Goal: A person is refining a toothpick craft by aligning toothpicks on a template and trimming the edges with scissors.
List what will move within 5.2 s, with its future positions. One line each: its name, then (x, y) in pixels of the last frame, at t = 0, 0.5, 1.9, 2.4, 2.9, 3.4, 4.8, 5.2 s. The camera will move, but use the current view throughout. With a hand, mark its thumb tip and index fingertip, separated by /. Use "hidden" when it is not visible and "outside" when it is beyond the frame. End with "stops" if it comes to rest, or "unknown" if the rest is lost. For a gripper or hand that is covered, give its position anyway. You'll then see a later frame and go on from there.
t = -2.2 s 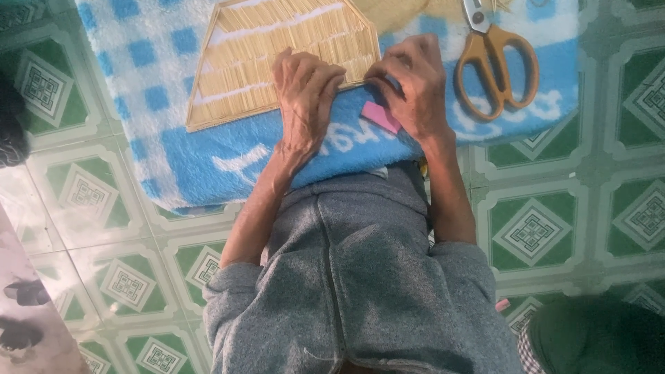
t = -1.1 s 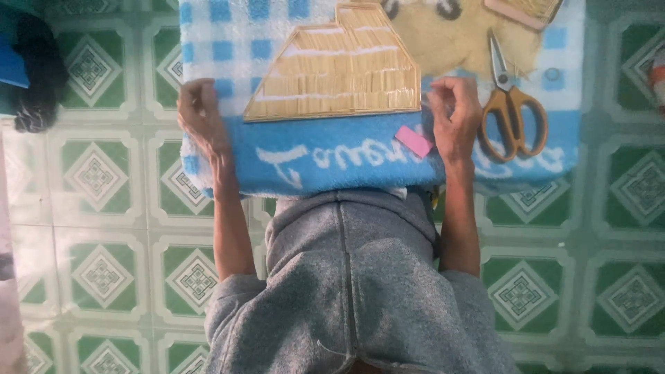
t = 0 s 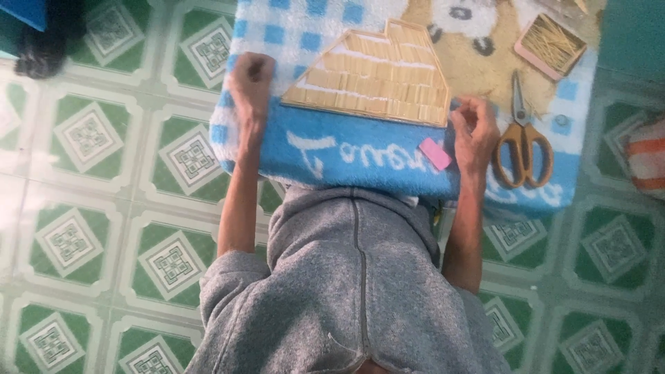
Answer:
left hand: (273, 66)/(273, 62) (342, 33)/(341, 32) (311, 59)/(312, 56) (304, 56)/(305, 61) (307, 57)/(306, 57) (282, 108)/(278, 108) (301, 102)/(294, 106) (300, 102)/(295, 104)

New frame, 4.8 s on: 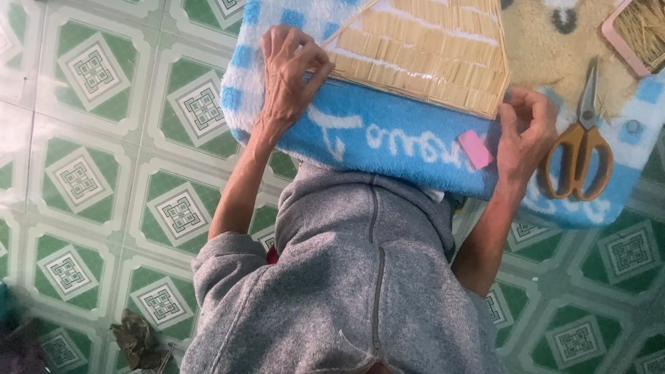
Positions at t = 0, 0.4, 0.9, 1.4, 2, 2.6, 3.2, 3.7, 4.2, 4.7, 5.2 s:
left hand: (332, 60)/(324, 64) (332, 61)/(325, 61) (331, 62)/(325, 62) (321, 51)/(317, 51) (303, 41)/(303, 43) (312, 48)/(309, 53) (314, 53)/(312, 58) (317, 83)/(317, 86) (304, 63)/(312, 68) (316, 65)/(317, 65) (325, 70)/(326, 63)
right hand: (501, 105)/(511, 93) (501, 105)/(510, 93) (501, 105)/(511, 93) (415, 108)/(418, 108) (340, 81)/(341, 85) (338, 64)/(343, 70) (346, 64)/(349, 70) (375, 120)/(376, 118) stops

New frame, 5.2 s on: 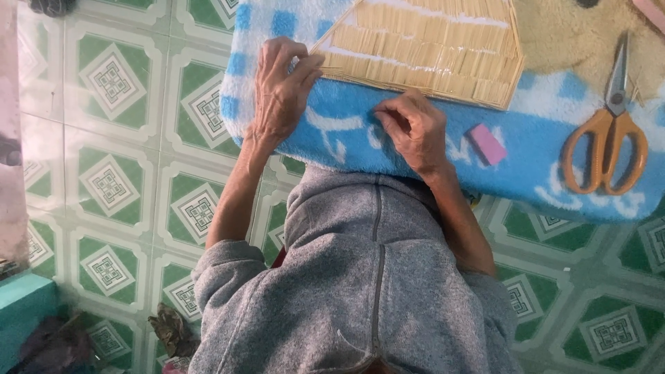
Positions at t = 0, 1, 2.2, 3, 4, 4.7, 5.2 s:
left hand: (319, 66)/(319, 59) (321, 69)/(320, 68) (284, 52)/(283, 50) (286, 38)/(286, 41) (290, 55)/(291, 52) (378, 88)/(372, 71) (397, 88)/(399, 81)
right hand: (376, 114)/(378, 112) (375, 114)/(377, 112) (377, 112)/(381, 111) (480, 146)/(483, 148) (413, 83)/(419, 88) (417, 85)/(422, 88) (417, 88)/(421, 91)

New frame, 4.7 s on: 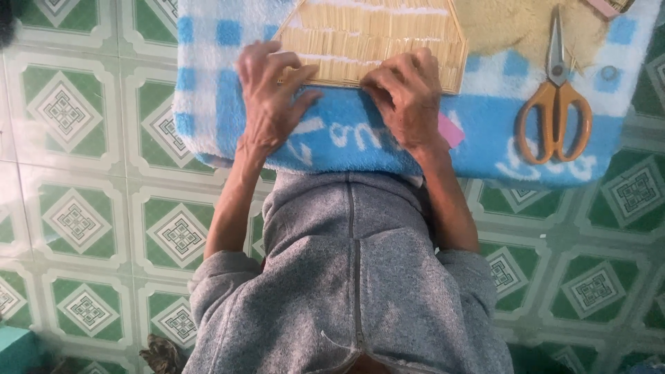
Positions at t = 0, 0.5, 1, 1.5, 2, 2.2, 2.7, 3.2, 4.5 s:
orange-handled scissors: (556, 98) (556, 98) (556, 98) (556, 98) (556, 98) (556, 98) (556, 98) (538, 103) (413, 183)
single wooden toothpick: hidden (265, 89) (265, 89) (268, 90) (271, 91) (269, 95) hidden hidden (383, 150)
left hand: (325, 87)/(316, 72) (345, 84)/(344, 77) (349, 83)/(346, 80) (332, 74)/(328, 74) (252, 95)/(250, 90) (251, 96)/(252, 98) (330, 149)/(329, 147) (357, 145)/(363, 139) (388, 159)/(389, 152)
right hand: (361, 79)/(366, 81) (362, 82)/(366, 84) (363, 81)/(367, 84) (357, 80)/(365, 82) (317, 110)/(326, 113) (317, 122)/(326, 122) (352, 158)/(348, 155) (521, 136)/(556, 125) (403, 196)/(426, 177)

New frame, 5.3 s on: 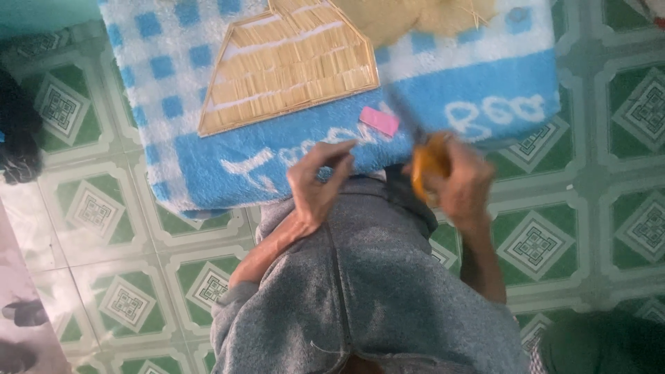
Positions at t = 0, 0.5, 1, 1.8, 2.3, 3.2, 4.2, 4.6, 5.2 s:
orange-handled scissors: (423, 151) (456, 82) stops
small pink block: (379, 121) (381, 123) (357, 148) (346, 156) (357, 144) (356, 155) (374, 135) (352, 164) (365, 136)
single wooden toothpick: (355, 144) (324, 153) (330, 166) (340, 174) (346, 170) (352, 168) (346, 168) (344, 173) (341, 181)
left hand: (354, 158)/(356, 147) (327, 161)/(325, 149) (333, 178)/(336, 161) (340, 184)/(341, 164) (345, 183)/(346, 166) (348, 180)/(349, 170) (347, 179)/(344, 170) (345, 176)/(346, 168) (339, 174)/(338, 168)
right hand: (413, 157)/(428, 145) (375, 125)/(390, 103) (358, 150)/(355, 134) (346, 160)/(345, 148) (352, 156)/(353, 147) (353, 166)/(351, 151) (359, 149)/(362, 133) (349, 169)/(349, 153) (356, 145)/(356, 129)

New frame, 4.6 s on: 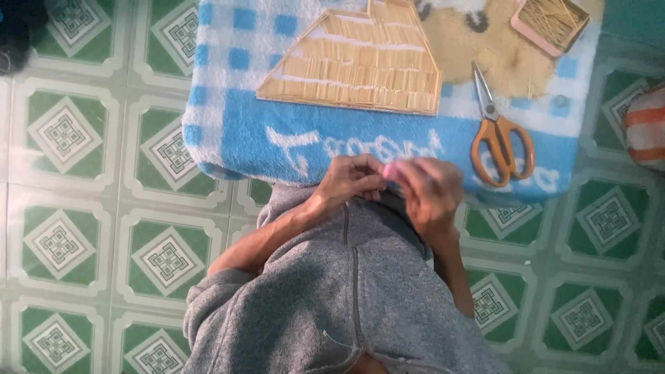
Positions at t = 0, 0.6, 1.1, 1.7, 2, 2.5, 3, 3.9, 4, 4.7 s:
small pink block: (392, 171) (417, 151) (395, 174) (378, 176) (382, 172) (399, 162) (428, 138) (437, 145) stops
single wooden toothpick: (384, 177) (380, 184) (373, 169) (377, 169) (379, 170) (382, 170) (374, 167) (361, 162) (361, 161) hidden
left hand: (384, 180)/(385, 174) (382, 177)/(380, 170) (376, 172)/(372, 167) (374, 180)/(380, 168) (374, 181)/(380, 163) (376, 181)/(384, 164) (362, 163)/(367, 161) (340, 153)/(339, 153) (335, 149)/(335, 150) (254, 91)/(245, 80)
right hand: (393, 174)/(398, 160) (412, 154)/(418, 141) (397, 183)/(394, 167) (382, 177)/(388, 164) (385, 175)/(389, 160) (402, 165)/(410, 151) (401, 151)/(401, 144) (381, 161)/(379, 163) (381, 161)/(380, 163) (374, 158)/(374, 158)

